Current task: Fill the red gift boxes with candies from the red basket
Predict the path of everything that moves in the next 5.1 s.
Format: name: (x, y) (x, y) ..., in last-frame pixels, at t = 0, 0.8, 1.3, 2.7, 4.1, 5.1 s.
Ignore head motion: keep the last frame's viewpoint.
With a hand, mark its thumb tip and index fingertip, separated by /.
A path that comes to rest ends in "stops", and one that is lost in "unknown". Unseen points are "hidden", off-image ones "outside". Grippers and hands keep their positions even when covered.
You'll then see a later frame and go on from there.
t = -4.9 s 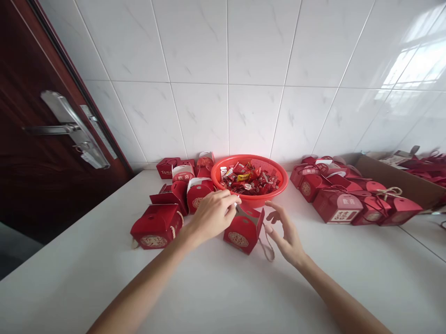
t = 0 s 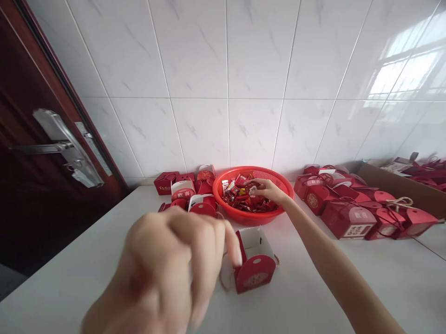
handful of red wrapped candies: hidden (261, 188) (260, 192) (278, 188) (277, 188) (282, 185)
left hand: (168, 329)/(185, 293) (257, 197)/(256, 188) (253, 186)/(249, 183) (252, 189)/(254, 190) (266, 183)/(261, 182) (269, 207)/(276, 204)
right hand: (251, 193)/(244, 184) (261, 187)/(257, 180) (260, 192)/(253, 181) (272, 175)/(271, 175) (272, 180)/(272, 178) (281, 176)/(285, 176)

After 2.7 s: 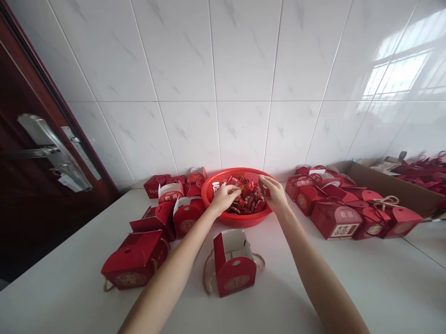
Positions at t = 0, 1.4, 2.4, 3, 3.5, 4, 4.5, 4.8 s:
left hand: (240, 191)/(242, 192) (252, 185)/(249, 184) (257, 209)/(265, 206) (242, 202)/(236, 196) (233, 187)/(232, 189) (254, 214)/(255, 213) (256, 214)/(255, 213) (251, 215)/(255, 217)
right hand: (258, 177)/(258, 177) (258, 182)/(258, 180) (269, 178)/(272, 177) stops

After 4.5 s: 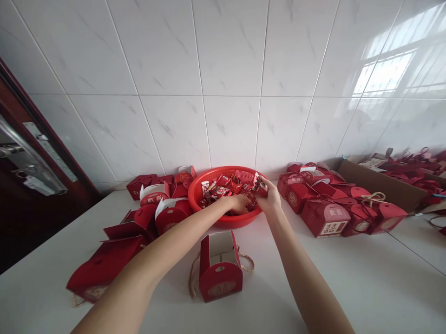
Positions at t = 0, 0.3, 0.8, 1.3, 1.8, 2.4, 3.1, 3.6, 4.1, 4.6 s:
handful of red wrapped candies: (259, 186) (260, 185) (261, 185) (260, 185) (259, 185) (254, 187) (251, 189) (253, 188) (255, 189) (249, 189)
left hand: (246, 214)/(245, 214) (241, 215)/(245, 217) (240, 214)/(243, 215) (234, 187)/(234, 190) (236, 183)/(232, 186) (244, 175)/(244, 180) (226, 195)/(232, 192) (236, 205)/(241, 205) (239, 196)/(236, 199) (231, 181)/(229, 180)
right hand: (259, 177)/(261, 175) (259, 177)/(262, 176) (259, 177)/(262, 176) (260, 177)/(262, 176) (257, 178)/(259, 175) (251, 180)/(253, 179) (251, 180)/(254, 180) (255, 180)/(257, 180) (255, 179)/(257, 179) (249, 177)/(252, 174)

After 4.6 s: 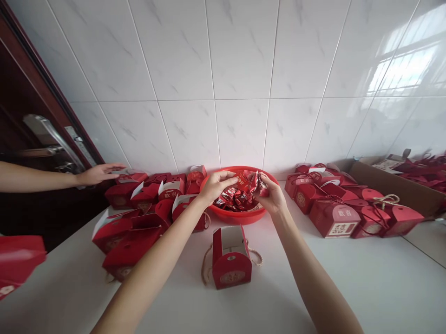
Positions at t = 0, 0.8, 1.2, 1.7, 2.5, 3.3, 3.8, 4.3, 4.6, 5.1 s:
red gift box with rope handles: (231, 259) (231, 259) (231, 259) (230, 258) (233, 263) (235, 270) (235, 266) (237, 260) (234, 262) (235, 263)
handful of red wrapped candies: (258, 187) (246, 200) (227, 225) (231, 237) (231, 262) (229, 267) (231, 262) stops
left hand: (241, 179)/(239, 179) (238, 205)/(238, 195) (225, 237)/(221, 232) (216, 237)/(221, 243) (220, 273)/(227, 244) (221, 280)/(232, 260) (220, 278)/(230, 244) (224, 275)/(228, 237) (225, 264)/(226, 238) (231, 265)/(233, 227)
right hand: (258, 175)/(261, 173) (243, 197)/(243, 197) (227, 218)/(225, 219) (237, 227)/(227, 231) (232, 239)/(217, 249) (227, 255)/(224, 253) (235, 247)/(228, 254) (251, 250)/(240, 245) (246, 245)/(239, 238) (237, 248)/(238, 232)

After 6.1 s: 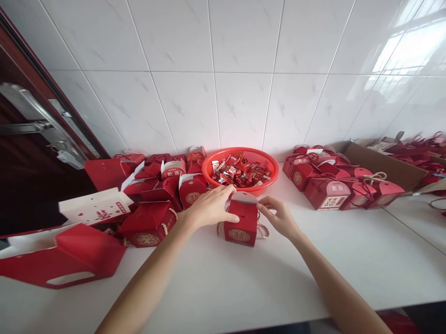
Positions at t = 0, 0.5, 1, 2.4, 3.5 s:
red gift box with rope handles: (241, 223) (243, 223) (245, 223) (230, 229) (253, 224)
left hand: (239, 220)/(235, 197) (242, 220)/(238, 210) (243, 221)/(239, 208) (252, 202)/(254, 174) (261, 222)/(254, 212)
right hand: (256, 203)/(256, 208) (257, 207)/(256, 212) (260, 219)/(255, 210) (247, 195)/(246, 185) (256, 207)/(248, 194)

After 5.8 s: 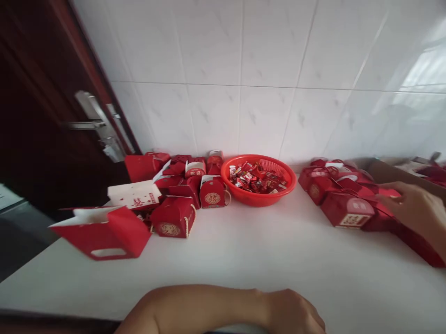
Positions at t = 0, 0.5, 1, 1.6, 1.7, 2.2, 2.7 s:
red gift box with rope handles: (174, 217) (174, 217) (175, 220) (266, 222) (269, 222) (264, 217) (257, 213)
left hand: outside (219, 207)/(223, 205) (168, 212)/(166, 212) (261, 221)/(267, 226) (264, 222)/(270, 228) (264, 215)/(265, 222) (249, 211)/(254, 201)

